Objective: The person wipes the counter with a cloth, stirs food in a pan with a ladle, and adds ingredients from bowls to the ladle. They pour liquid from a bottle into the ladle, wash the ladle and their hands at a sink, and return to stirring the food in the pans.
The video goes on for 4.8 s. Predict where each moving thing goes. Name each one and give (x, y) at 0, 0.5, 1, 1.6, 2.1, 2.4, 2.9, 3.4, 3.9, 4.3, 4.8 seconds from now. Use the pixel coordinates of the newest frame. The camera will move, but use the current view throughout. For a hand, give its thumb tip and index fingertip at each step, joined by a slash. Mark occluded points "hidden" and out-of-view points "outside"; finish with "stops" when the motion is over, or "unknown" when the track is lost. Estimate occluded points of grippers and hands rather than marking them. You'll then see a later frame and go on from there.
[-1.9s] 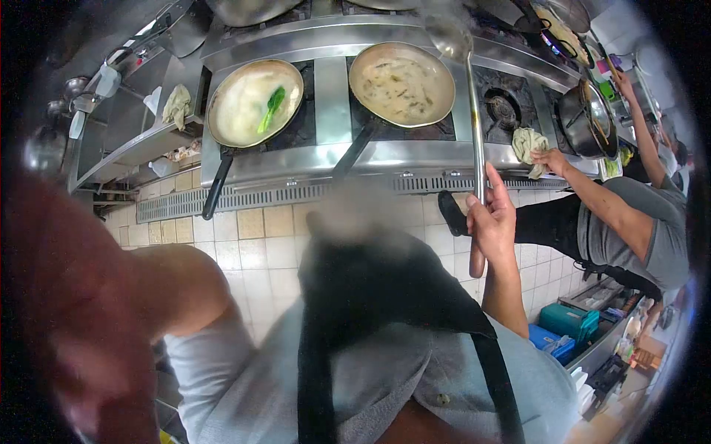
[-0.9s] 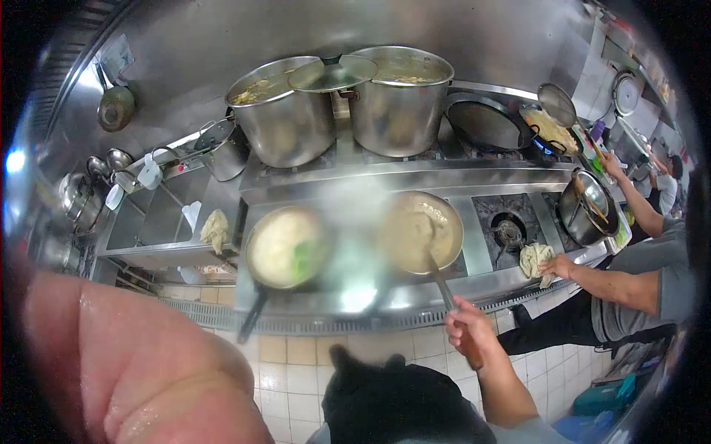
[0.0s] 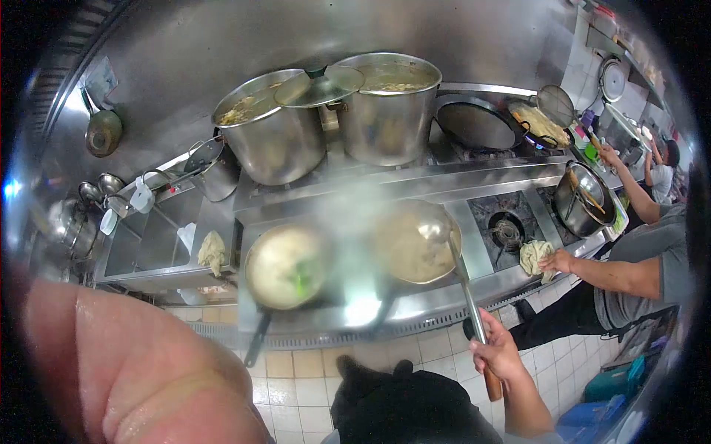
steel ladle with wooden handle: (467, 289) (503, 265) (503, 301) (457, 270) (266, 274) (196, 278) (160, 251) (161, 248) (165, 241) (163, 239) (152, 223)
left hand: (291, 382)/(32, 246) (294, 246)/outside (332, 223)/(332, 11) (188, 345)/(155, 317) (182, 401)/(181, 396) (173, 385)/(173, 381) (152, 351)/(153, 349) (145, 264)/(148, 261) (175, 188)/(183, 191) (191, 179)/(198, 183) (174, 201)/(178, 204)
right hand: (474, 346)/(482, 309) (595, 388)/(576, 363) (597, 424)/(580, 392) (468, 327)/(471, 294) (282, 331)/(289, 296) (207, 313)/(213, 286) (160, 268)/(169, 252) (156, 277)/(166, 259) (146, 278)/(162, 263) (137, 268)/(155, 260) (139, 237)/(153, 232)

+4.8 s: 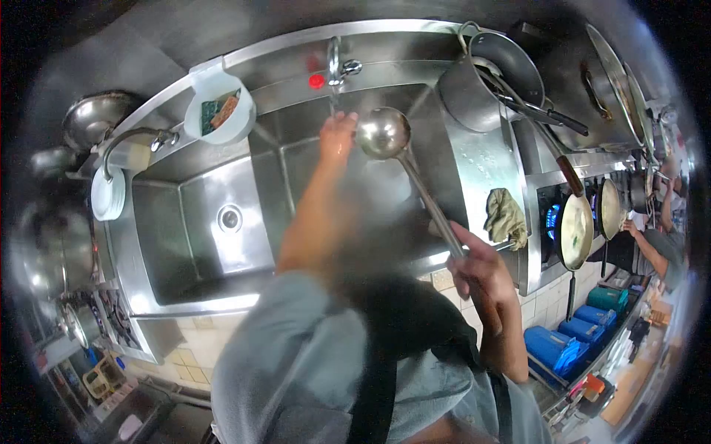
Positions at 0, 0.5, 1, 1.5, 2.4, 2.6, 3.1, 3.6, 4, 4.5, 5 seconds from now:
steel ladle with wooden handle: (430, 203) (392, 202) (402, 205) (405, 207) (398, 208) (394, 208) (399, 186) (457, 208) (477, 249) (495, 285) (536, 298)
left hand: (351, 111)/(347, 114) (345, 139)/(316, 135) (356, 135)/(334, 126) (350, 125)/(330, 122) (335, 135)/(333, 123) (349, 117)/(349, 112) (322, 110)/(332, 110) (354, 82)/(352, 84) (350, 59)/(354, 59) (347, 50)/(355, 63) (513, 234)/(519, 213)
right hand: (459, 264)/(453, 227) (420, 257)/(412, 217) (426, 266)/(424, 223) (431, 269)/(428, 225) (437, 259)/(431, 221) (440, 260)/(432, 226) (425, 243)/(419, 220) (457, 260)/(458, 243) (474, 308)/(484, 291) (478, 343)/(489, 331) (505, 351)/(515, 342)

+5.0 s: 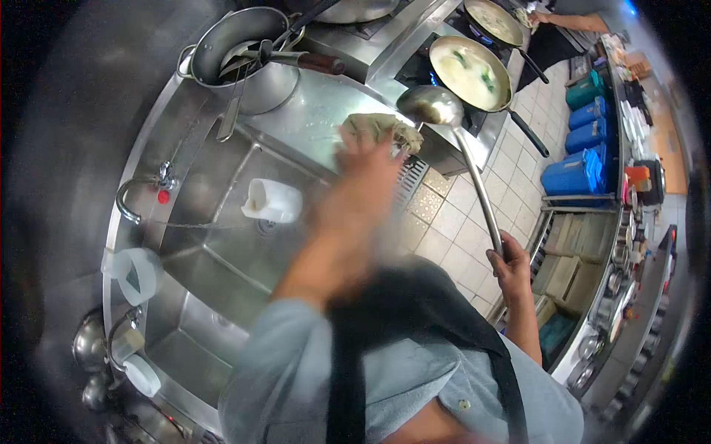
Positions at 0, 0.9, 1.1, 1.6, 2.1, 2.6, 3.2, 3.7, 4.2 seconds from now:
steel ladle with wooden handle: (475, 175) (483, 124) (459, 136) (482, 205) (568, 198) (603, 155) (564, 72) (536, 45) (556, 45)
crumpled beige cloth: (380, 134) (368, 199) (329, 295) (256, 350) (357, 147) (368, 144) stops
left hand: (389, 146)/(376, 123) (387, 215)/(379, 201) (331, 291)/(324, 284) (244, 348)/(245, 352) (370, 160)/(348, 142) (389, 160)/(368, 148) (395, 162)/(373, 154) (499, 235)/(489, 238) (487, 200)/(475, 202)
right hand: (488, 253)/(494, 233) (503, 201)/(501, 179) (487, 214)/(483, 189) (495, 264)/(496, 242) (563, 260)/(565, 243) (597, 193)/(594, 181) (574, 102)/(569, 91) (542, 54)/(536, 53) (568, 55)/(562, 54)

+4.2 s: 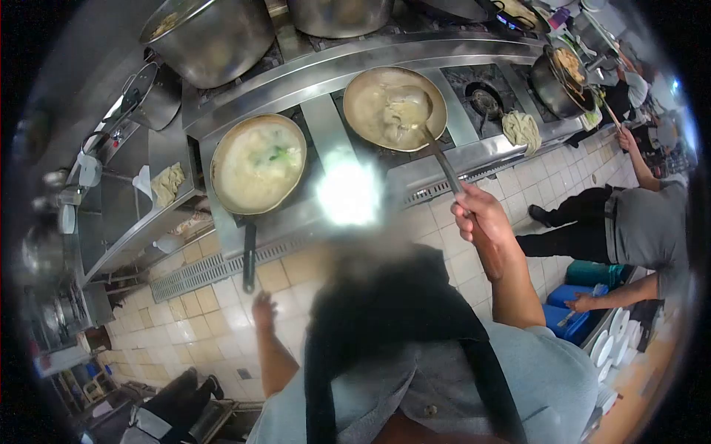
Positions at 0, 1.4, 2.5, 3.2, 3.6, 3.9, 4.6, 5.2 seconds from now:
steel ladle with wooden handle: (444, 164) (464, 139) (462, 145) (461, 133) (472, 134) (501, 107) (513, 195) (521, 205)
left hand: (270, 294)/(266, 288) (318, 259)/(315, 254) unknown
right hand: (461, 191)/(454, 186) (470, 177)/(469, 154) (467, 178)/(469, 155) (479, 195)/(477, 163) (506, 205)/(496, 169) (606, 239)/(581, 204) (624, 302)/(611, 250) (623, 290)/(609, 233)

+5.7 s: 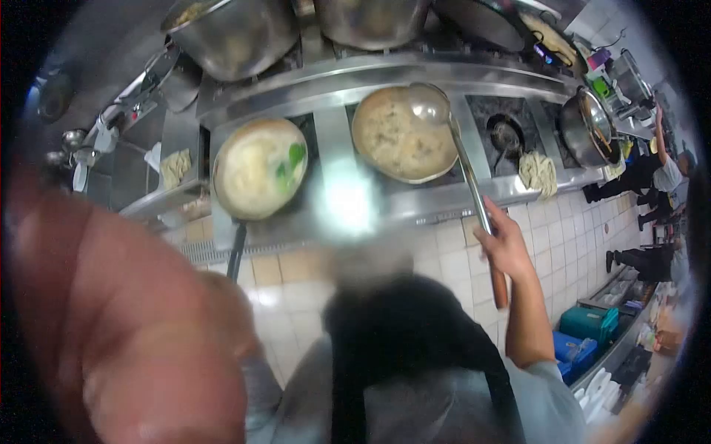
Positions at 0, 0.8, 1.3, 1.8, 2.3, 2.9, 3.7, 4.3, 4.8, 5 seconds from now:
steel ladle with wooden handle: (468, 175) (468, 186) (435, 197) (463, 190) (439, 111) (441, 185) (462, 197) (461, 215) (472, 185) (446, 182)
right hand: (479, 232)/(484, 197) (475, 238)/(478, 206) (452, 219)/(443, 200) (469, 246)/(472, 209) (444, 180)/(456, 134) (430, 224)/(449, 192) (458, 235)/(469, 206) (480, 232)/(466, 213) (469, 221)/(476, 189) (445, 213)/(448, 184)

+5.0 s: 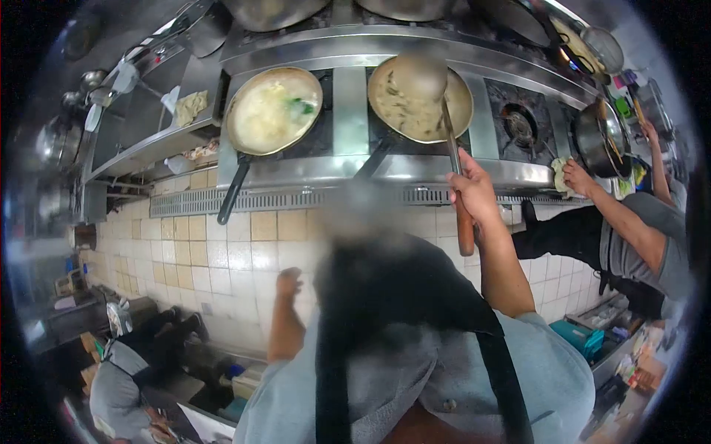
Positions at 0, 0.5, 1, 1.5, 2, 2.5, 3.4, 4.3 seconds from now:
steel ladle with wooden handle: (452, 144) (464, 175) (457, 161) (431, 183) (453, 175) (447, 159) (466, 156) (406, 150)
left hand: (296, 268)/(297, 267) (300, 292)/(301, 290) (268, 263)/(269, 259) (251, 289)/(254, 288) (274, 267)/(276, 266) (272, 272)/(274, 271) (275, 277)/(276, 274) (247, 286)/(252, 285)
right hand: (447, 172)/(454, 148) (479, 195)/(470, 175) (440, 204)/(460, 172) (414, 220)/(437, 194) (441, 210)/(461, 184) (436, 181)/(453, 160) (456, 187)/(471, 161) (406, 151)/(426, 128)

